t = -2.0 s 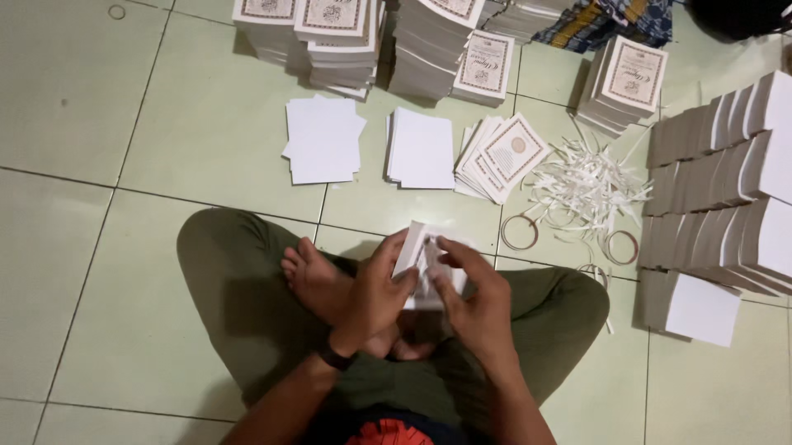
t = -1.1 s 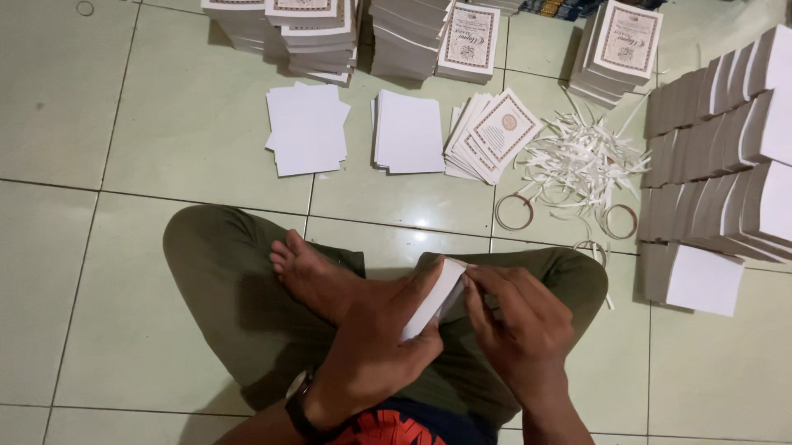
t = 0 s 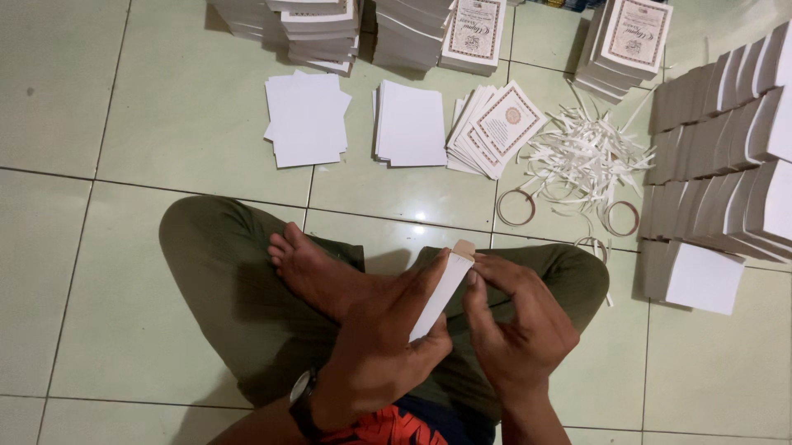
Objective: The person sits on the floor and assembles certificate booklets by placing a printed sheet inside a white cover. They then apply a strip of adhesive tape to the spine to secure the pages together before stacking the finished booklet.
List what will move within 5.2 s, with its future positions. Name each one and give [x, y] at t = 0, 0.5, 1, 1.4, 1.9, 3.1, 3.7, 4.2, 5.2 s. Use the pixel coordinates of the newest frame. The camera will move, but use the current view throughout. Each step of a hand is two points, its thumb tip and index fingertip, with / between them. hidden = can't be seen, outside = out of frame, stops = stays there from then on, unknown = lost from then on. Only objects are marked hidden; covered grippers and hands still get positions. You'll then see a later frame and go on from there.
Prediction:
thick booklet with ornate border: [443, 293] [443, 288] [419, 220] [406, 207] [399, 203] stops
folded white sheet with gold print inside: [306, 121] [306, 121] [306, 121] [306, 121] [305, 116] [410, 221] [423, 221] [439, 234] [404, 213]
left hand: [430, 309]/[447, 255] [429, 310]/[445, 254] [392, 209]/[385, 179] [380, 203]/[373, 184] [329, 172]/[318, 116] [387, 244]/[370, 230] [363, 241]/[351, 219] [372, 303]/[374, 269] [384, 211]/[369, 207]
right hand: [477, 270]/[478, 272] [481, 266]/[476, 270] [596, 182]/[596, 183] [602, 189]/[603, 198] [599, 187]/[600, 191] [440, 241]/[468, 206] [499, 237]/[541, 207] [520, 234]/[568, 208] [436, 208]/[439, 224]

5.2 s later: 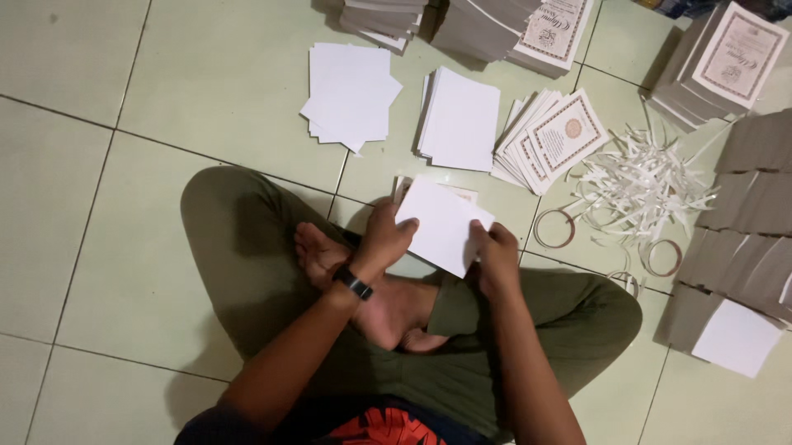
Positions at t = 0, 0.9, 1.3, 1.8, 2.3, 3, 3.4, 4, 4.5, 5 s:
folded white sheet with gold print inside: [443, 226] [438, 224] [443, 209] [442, 204] [442, 204] [441, 203] [441, 205] stops
left hand: [420, 218]/[403, 207] [405, 203]/[401, 201] [406, 187]/[401, 180] stops
right hand: [475, 221]/[474, 238] [469, 229]/[467, 229] [468, 222]/[484, 213] stops

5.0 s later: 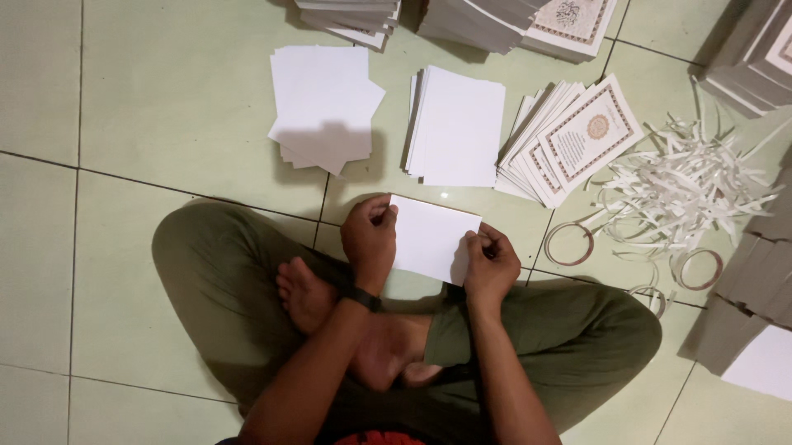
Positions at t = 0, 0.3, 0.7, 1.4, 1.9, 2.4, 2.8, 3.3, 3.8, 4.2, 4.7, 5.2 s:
thick booklet with ornate border: hidden hidden hidden hidden hidden [458, 280] [445, 359] outside outside outside outside [440, 270]
folded white sheet with gold print inside: [433, 240] [432, 239] [431, 238] [426, 235] [426, 237] [447, 289] hidden hidden hidden hidden hidden hidden
left hand: [393, 207]/[389, 198] [392, 208]/[388, 199] [390, 206]/[384, 194] [416, 199]/[392, 197] [393, 193]/[391, 201] [374, 226]/[405, 223] [404, 375]/[413, 316] outside outside outside outside [419, 246]/[420, 243]
right hand: [470, 235]/[480, 228] [471, 234]/[481, 226] [471, 235]/[481, 225] [432, 203]/[478, 214] [478, 214]/[483, 217] [474, 286]/[511, 305] [411, 419]/[452, 393] outside outside outside outside [702, 267]/[683, 263]

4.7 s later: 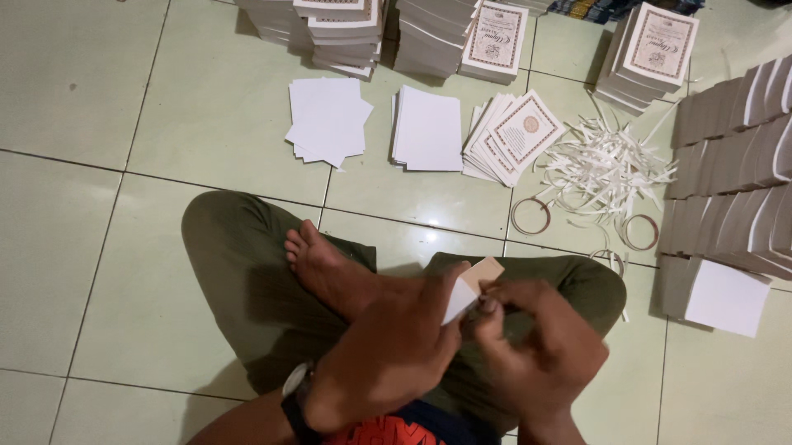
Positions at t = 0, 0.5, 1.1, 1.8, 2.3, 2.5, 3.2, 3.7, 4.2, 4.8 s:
thick booklet with ornate border: [470, 292] [426, 229] [418, 224] stops
printed sheet with round emblem: [526, 130] [526, 130] [526, 130] [521, 130] [450, 203] [443, 224] [421, 228] [421, 223] [423, 219] [423, 215]
left hand: [461, 321]/[468, 264] [407, 197]/[408, 198] [402, 198]/[387, 192] [396, 198]/[386, 196] [421, 197]/[420, 192] [410, 214]/[405, 210] [391, 205]/[386, 207] [389, 201]/[385, 206] [388, 198]/[386, 198] [387, 192]/[383, 189]
right hand: [494, 293]/[491, 296] [625, 203]/[612, 204] [530, 174]/[536, 177] [527, 151]/[535, 158] [444, 235]/[460, 237] [506, 222]/[496, 213] [457, 223]/[461, 212] stops

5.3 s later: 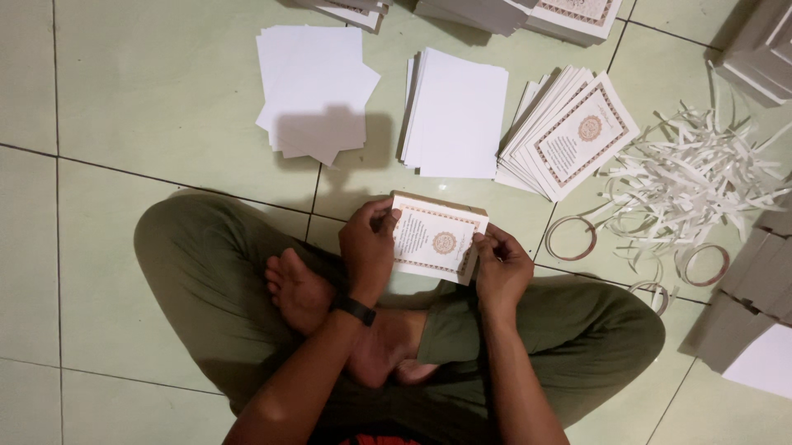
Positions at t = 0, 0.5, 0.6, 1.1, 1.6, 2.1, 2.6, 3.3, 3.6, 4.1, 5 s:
thin roll of adhesive tape: [570, 237] [570, 237] [570, 237] [570, 237] [570, 237] [570, 237] [570, 237] [570, 237] [570, 237] [570, 233] [446, 387]
left hand: [395, 208]/[391, 199] [395, 207]/[390, 198] [393, 206]/[390, 198] [395, 208]/[391, 198] [396, 207]/[391, 199] [394, 209]/[393, 198] [386, 204]/[383, 192] [421, 205]/[396, 198] [408, 195]/[396, 195] [400, 211]/[399, 200] [412, 401]/[432, 390]
right hand: [477, 236]/[486, 227] [477, 235]/[486, 226] [477, 235]/[486, 227] [477, 235]/[486, 226] [477, 233]/[485, 226] [481, 234]/[487, 225] [473, 228]/[490, 221] [459, 204]/[486, 214] [480, 209]/[486, 214] [552, 241]/[582, 233] [485, 356]/[484, 346]

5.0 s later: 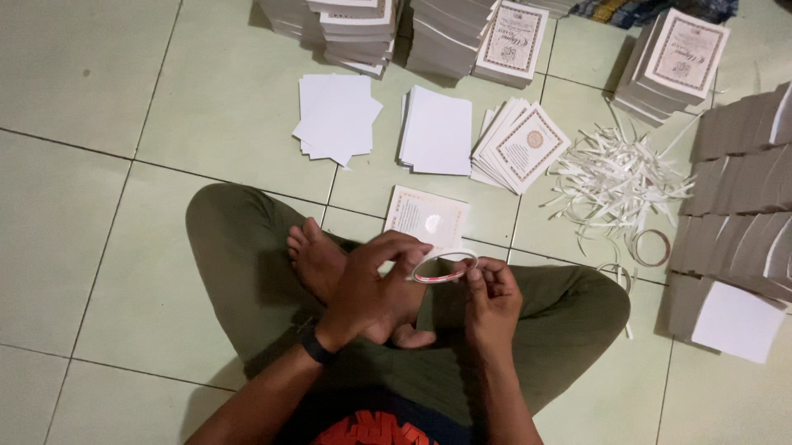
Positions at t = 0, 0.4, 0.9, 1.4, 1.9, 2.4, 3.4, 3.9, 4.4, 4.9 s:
thin roll of adhesive tape: [444, 266] [452, 258] [443, 261] [438, 263] [430, 250] [434, 257] [471, 213] stops
left hand: [419, 252]/[433, 247] [427, 256]/[426, 237] [426, 258]/[417, 248] [423, 259]/[418, 241] [429, 270]/[435, 264] [425, 263]/[426, 259] [393, 189]/[398, 191] stops
right hand: [475, 270]/[473, 265] [477, 275]/[489, 258] [465, 286]/[479, 270] [459, 288]/[474, 278] [445, 287]/[446, 280] [438, 280]/[445, 256] [478, 206]/[480, 204] stops

